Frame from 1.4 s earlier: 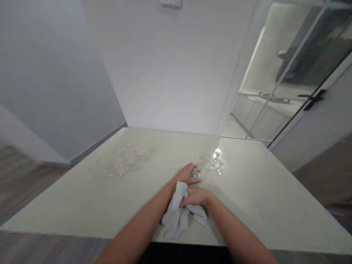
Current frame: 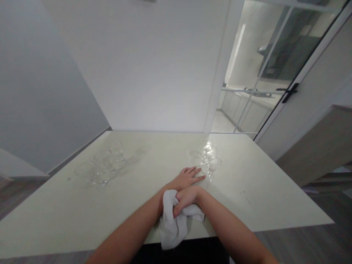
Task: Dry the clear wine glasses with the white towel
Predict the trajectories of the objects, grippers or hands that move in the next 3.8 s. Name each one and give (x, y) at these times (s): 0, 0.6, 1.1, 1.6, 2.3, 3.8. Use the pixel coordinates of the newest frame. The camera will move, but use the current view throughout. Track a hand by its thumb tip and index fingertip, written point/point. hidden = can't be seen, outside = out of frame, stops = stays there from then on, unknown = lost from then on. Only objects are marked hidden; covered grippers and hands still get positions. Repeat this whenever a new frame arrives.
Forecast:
white towel: (175, 218) (176, 218) (174, 191) (175, 189) (176, 186) (188, 171)
clear wine glass: hidden hidden (119, 159) (119, 159) (126, 154) (176, 167)
left hand: (196, 185)/(205, 178) (197, 184)/(206, 175) (164, 155)/(163, 150) (139, 153)/(126, 152) (138, 152)/(126, 152) (177, 171)/(172, 167)
right hand: (172, 220)/(170, 214) (173, 218)/(170, 213) (179, 169)/(171, 181) unknown

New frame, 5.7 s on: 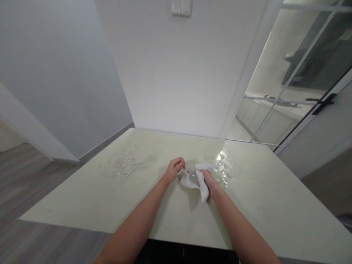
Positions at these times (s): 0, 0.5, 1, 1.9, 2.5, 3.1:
white towel: (199, 180) (199, 176) (200, 172) (196, 171) (196, 182) (197, 169)
clear wine glass: (190, 175) (190, 167) (192, 170) (189, 167) (191, 174) (187, 162)
left hand: (183, 164)/(184, 169) (184, 161)/(186, 165) (180, 155)/(184, 166) (174, 152)/(176, 162) (180, 159)/(180, 168) (170, 152)/(172, 160)
right hand: (197, 170)/(193, 173) (196, 173)/(197, 170) (190, 179)/(193, 164) (208, 164)/(199, 162) (192, 176)/(192, 171) (201, 170)/(198, 166)

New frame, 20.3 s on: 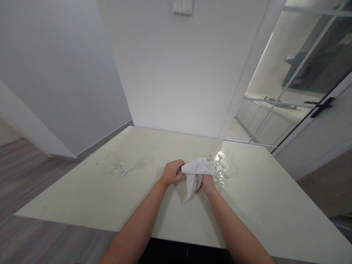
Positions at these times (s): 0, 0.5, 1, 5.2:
white towel: (195, 174) (195, 174) (193, 174) (198, 183)
clear wine glass: (187, 170) (187, 167) (188, 168) (193, 175)
left hand: (184, 173)/(186, 171) (178, 155)/(182, 165) (182, 162)/(181, 166) (182, 164)/(182, 169)
right hand: (199, 166)/(198, 163) (192, 170)/(192, 170) (196, 166)/(193, 163) (192, 173)/(191, 171)

